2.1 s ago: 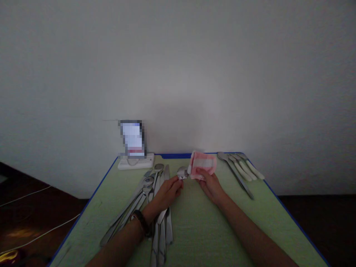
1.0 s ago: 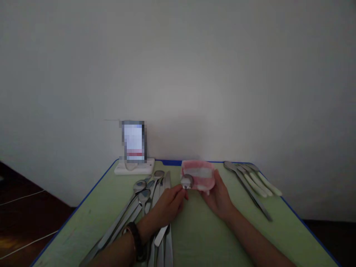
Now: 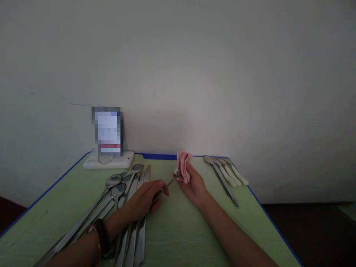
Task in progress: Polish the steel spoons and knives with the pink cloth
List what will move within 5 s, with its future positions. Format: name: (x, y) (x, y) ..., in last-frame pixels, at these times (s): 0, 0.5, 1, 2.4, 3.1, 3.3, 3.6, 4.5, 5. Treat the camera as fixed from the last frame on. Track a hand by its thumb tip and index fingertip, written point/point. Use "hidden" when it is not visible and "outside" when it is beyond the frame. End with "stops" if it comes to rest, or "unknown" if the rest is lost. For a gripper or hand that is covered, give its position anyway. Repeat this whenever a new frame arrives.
long steel spoon: (161, 192) (163, 180) (164, 189) (163, 199) stops
pink cloth: (184, 166) (181, 167) (175, 171) (176, 177) stops
left hand: (164, 181)/(167, 195) (166, 182)/(162, 181) (168, 190)/(165, 190) (170, 201)/(168, 199) stops
right hand: (185, 160)/(181, 160) (184, 161)/(180, 162) (180, 163)/(175, 166) (174, 167)/(171, 169) (172, 173)/(173, 168) (172, 172)/(172, 168) (171, 172)/(172, 168) (173, 173)/(172, 168) (177, 179)/(172, 168)

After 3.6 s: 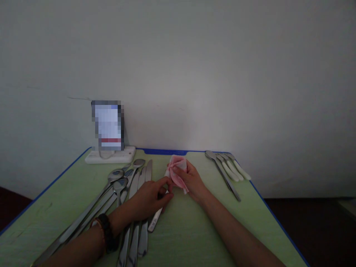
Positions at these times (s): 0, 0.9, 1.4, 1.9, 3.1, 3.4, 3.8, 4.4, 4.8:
long steel spoon: (165, 194) (165, 194) (164, 194) (164, 194) (165, 195) (165, 195) (165, 195) (169, 190) (171, 188)
pink cloth: (177, 172) (177, 173) (178, 174) (178, 173) (177, 173) (177, 173) (177, 172) (185, 164) (181, 166)
right hand: (173, 167)/(174, 163) (175, 168)/(173, 163) (179, 174)/(174, 163) (180, 159)/(173, 163) (175, 163)/(172, 163) (175, 164)/(173, 164) (174, 170)/(173, 164) (188, 154)/(185, 155) (186, 156)/(180, 158)

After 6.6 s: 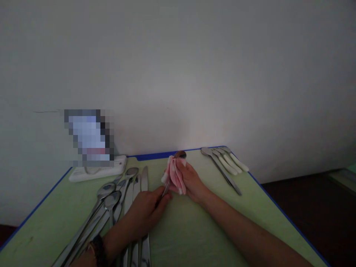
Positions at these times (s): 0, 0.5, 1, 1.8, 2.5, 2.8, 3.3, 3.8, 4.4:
pink cloth: (175, 174) (174, 175) (178, 168) (176, 173) stops
left hand: (169, 195)/(166, 205) (169, 197)/(164, 206) (170, 198)/(162, 209) (171, 203)/(164, 211) stops
right hand: (176, 158)/(171, 165) (174, 166)/(170, 164) (182, 154)/(175, 158) (175, 165)/(169, 164) (175, 165)/(167, 165) stops

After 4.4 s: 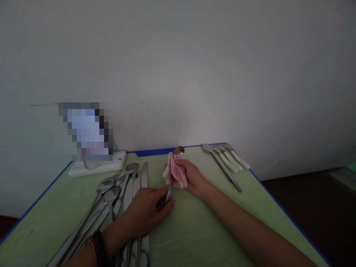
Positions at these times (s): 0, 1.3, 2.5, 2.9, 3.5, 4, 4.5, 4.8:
left hand: (171, 201)/(165, 206) (171, 200)/(165, 207) (167, 204)/(161, 215) (167, 204)/(162, 214) stops

